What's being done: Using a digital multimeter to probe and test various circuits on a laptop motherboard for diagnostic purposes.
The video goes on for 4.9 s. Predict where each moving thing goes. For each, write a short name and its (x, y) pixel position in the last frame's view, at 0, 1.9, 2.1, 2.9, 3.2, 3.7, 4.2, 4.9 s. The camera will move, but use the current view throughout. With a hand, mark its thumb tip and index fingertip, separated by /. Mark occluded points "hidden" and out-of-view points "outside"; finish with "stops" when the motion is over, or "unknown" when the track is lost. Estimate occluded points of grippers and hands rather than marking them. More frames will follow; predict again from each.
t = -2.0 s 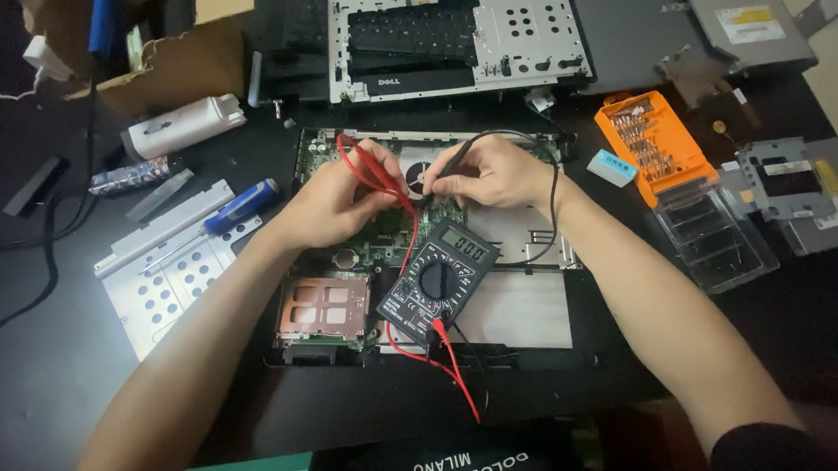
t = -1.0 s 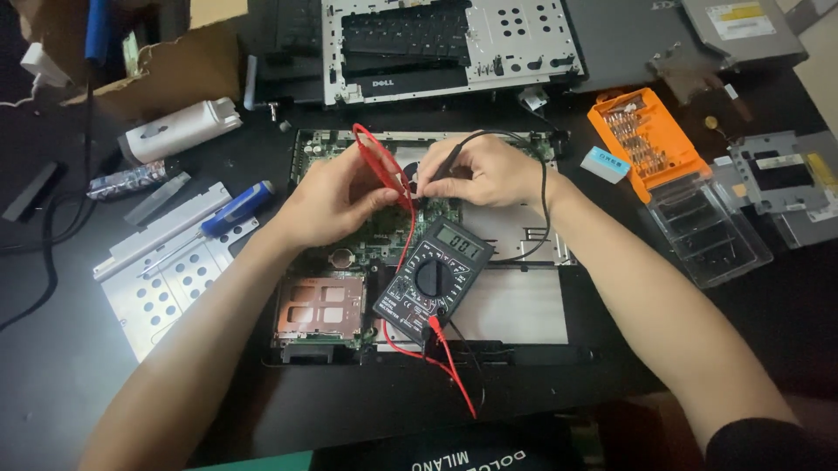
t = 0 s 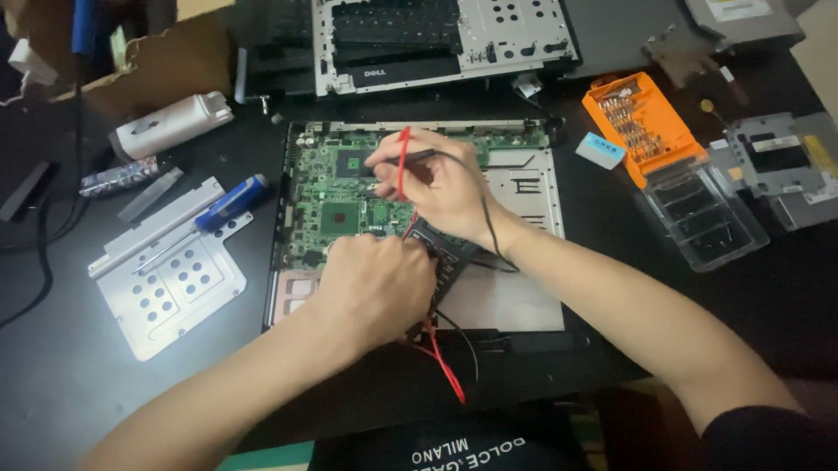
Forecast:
black digital multimeter: (441, 268) (422, 271) stops
red test probe with lead: (390, 187) (413, 129) (427, 123) (366, 153) (361, 159) (341, 135) (343, 153) (339, 148)
black test probe with lead: (409, 157) (434, 101) (437, 101) (390, 138) (403, 132) (409, 131) (419, 125) (416, 127)
right hand: (373, 168)/(369, 163) (415, 103)/(405, 99) (423, 101)/(414, 94) (364, 155)/(360, 134) (368, 151)/(368, 147) (378, 143)/(376, 138) (400, 144)/(407, 128) (399, 142)/(406, 129)

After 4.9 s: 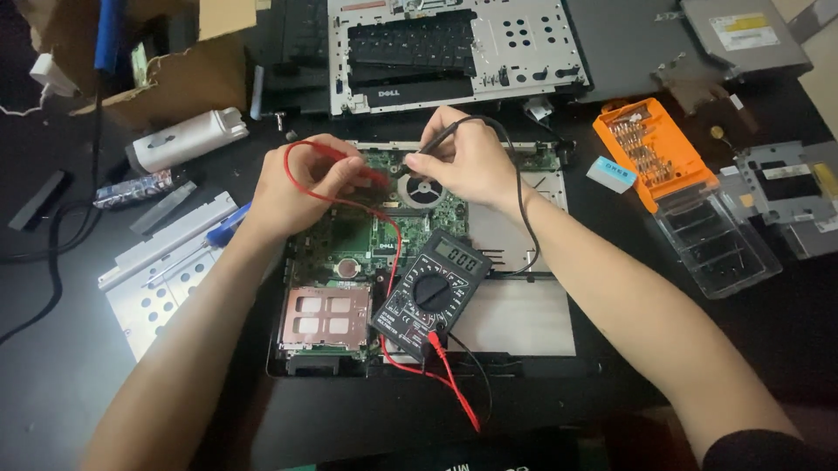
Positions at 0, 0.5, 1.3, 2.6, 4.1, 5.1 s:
black digital multimeter: (432, 292) (432, 292) (432, 292) (432, 292) (436, 292) (449, 297)
red test probe with lead: (354, 166) (352, 168) (352, 165) (321, 175) (406, 288) (450, 296)
black test probe with lead: (429, 147) (428, 150) (430, 147) (404, 173) (439, 140) (443, 192)
left hand: (361, 160)/(364, 160) (358, 160)/(361, 160) (355, 163)/(358, 163) (327, 160)/(329, 170) (392, 345)/(422, 283) (441, 281)/(445, 274)
right hand: (413, 161)/(420, 148) (409, 169)/(420, 153) (409, 167)/(420, 151) (378, 182)/(379, 176) (418, 149)/(405, 150) (438, 175)/(412, 199)

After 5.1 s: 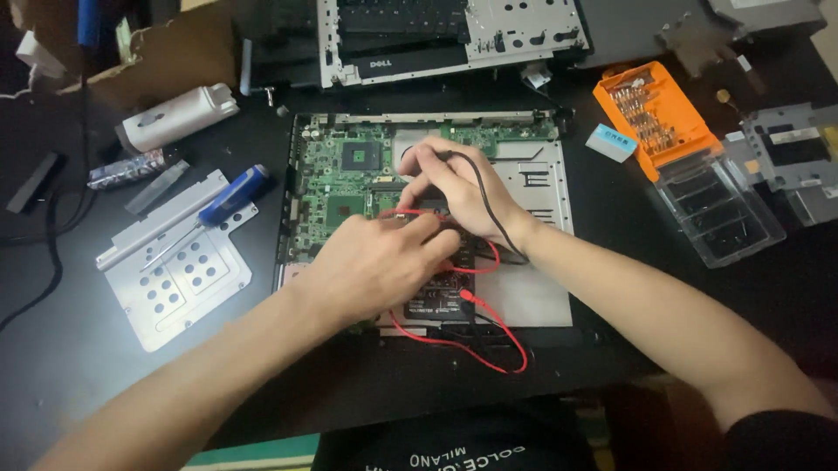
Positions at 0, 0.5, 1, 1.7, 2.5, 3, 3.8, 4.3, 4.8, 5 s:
red test probe with lead: (439, 266) (289, 180) (303, 175) stops
black test probe with lead: (429, 160) (380, 154) (388, 157) (390, 154) (390, 155) (387, 151) stops
left hand: (429, 251)/(434, 244) (277, 147)/(308, 175) (324, 171)/(304, 162) (321, 164)/(302, 164) (319, 163)/(300, 163) (323, 166)/(314, 158) stops
right hand: (423, 141)/(398, 169) (376, 131)/(364, 153) (376, 147)/(370, 162) (383, 141)/(374, 157) (386, 141)/(380, 157) (387, 143)/(377, 153) stops

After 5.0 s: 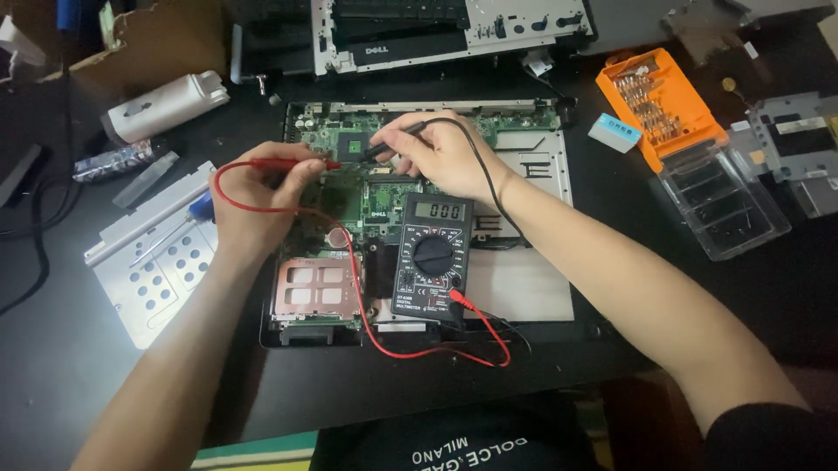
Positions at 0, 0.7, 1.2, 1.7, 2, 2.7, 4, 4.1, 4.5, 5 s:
black digital multimeter: (433, 255) (433, 255) (433, 255) (433, 255) (433, 255) (490, 190) (510, 197) (506, 197) (502, 198) (498, 209)
red test probe with lead: (299, 165) (310, 174) (327, 201) (330, 200) (369, 265) (476, 254) (467, 248) (471, 248) (471, 242) (480, 263)
black test probe with lead: (392, 140) (407, 142) (403, 152) (417, 139) (466, 133) hidden (463, 113) (463, 109) (455, 114) (432, 149)
left hand: (323, 161)/(314, 152) (338, 172)/(328, 164) (364, 208)/(365, 191) (362, 212)/(364, 194) (365, 232)/(370, 239) (476, 200)/(490, 201) (498, 215)/(444, 232) (493, 215)/(445, 230) (489, 218)/(458, 213) (482, 226)/(461, 212)
right hand: (390, 130)/(380, 143) (394, 124)/(388, 149) (389, 139)/(391, 163) (407, 134)/(399, 150) (455, 129)/(442, 145) (549, 202)/(491, 143) (556, 232)/(487, 142) (547, 237)/(486, 138) (553, 220)/(485, 150) (561, 199)/(478, 164)

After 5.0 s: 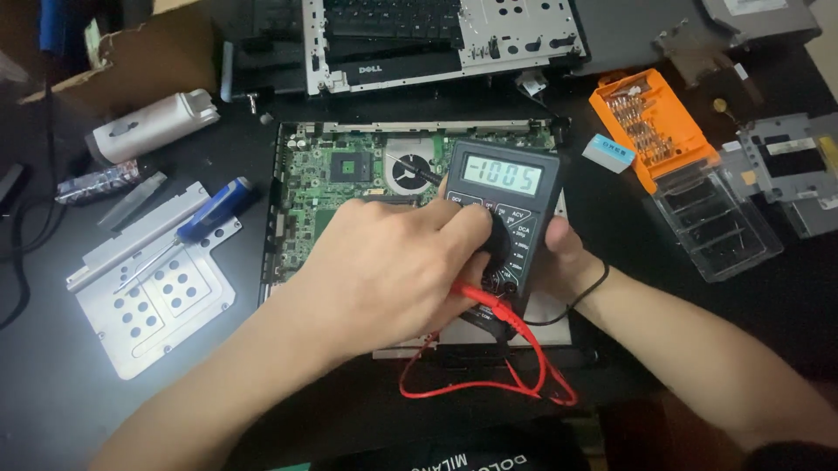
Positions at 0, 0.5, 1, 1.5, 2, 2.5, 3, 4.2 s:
black digital multimeter: (492, 235) (484, 245) (486, 239) (491, 239) (495, 243) (489, 254) (450, 284) (441, 273)
red test probe with lead: (475, 296) (470, 297) (474, 284) (475, 286) (479, 305) (477, 317) (459, 321) (304, 130)
black test probe with lead: (426, 174) (414, 188) (419, 180) (424, 174) (425, 187) (418, 197) (507, 118) (418, 134)
left hand: (477, 257)/(455, 243) (476, 274)/(449, 249) (483, 248)/(443, 255) (485, 244)/(449, 253) (486, 261)/(454, 255) (472, 268)/(450, 274) (450, 309)/(419, 292) (337, 125)/(335, 134)
right hand: (557, 229)/(472, 188) (547, 227)/(452, 199) (545, 240)/(445, 207) (548, 238)/(446, 193) (562, 254)/(448, 197) (557, 252)/(442, 208) (565, 86)/(481, 102) (398, 144)/(390, 137)

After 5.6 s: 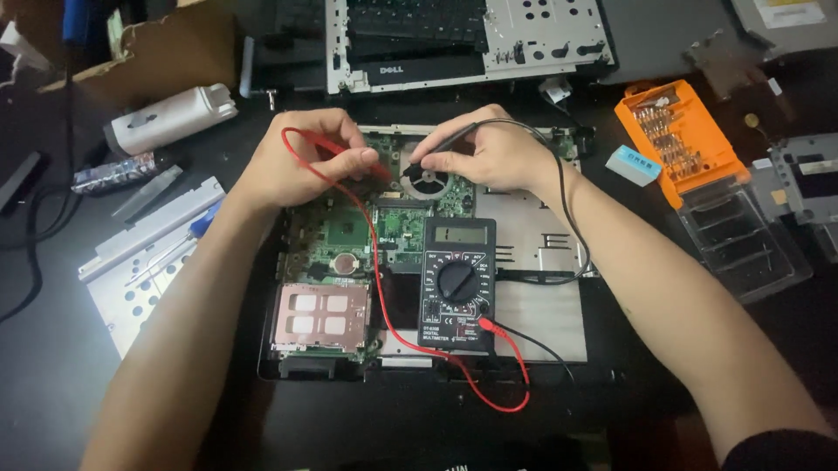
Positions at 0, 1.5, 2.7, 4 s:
red test probe with lead: (351, 157) (350, 156) (344, 156) (365, 184)
black test probe with lead: (439, 148) (442, 145) (440, 149) (451, 166)
left hand: (379, 157)/(367, 160) (375, 156)/(363, 161) (371, 151)/(359, 158) (396, 197)/(389, 193)
right hand: (421, 161)/(413, 158) (418, 161)/(413, 155) (420, 159)/(411, 158) (425, 187)/(419, 184)

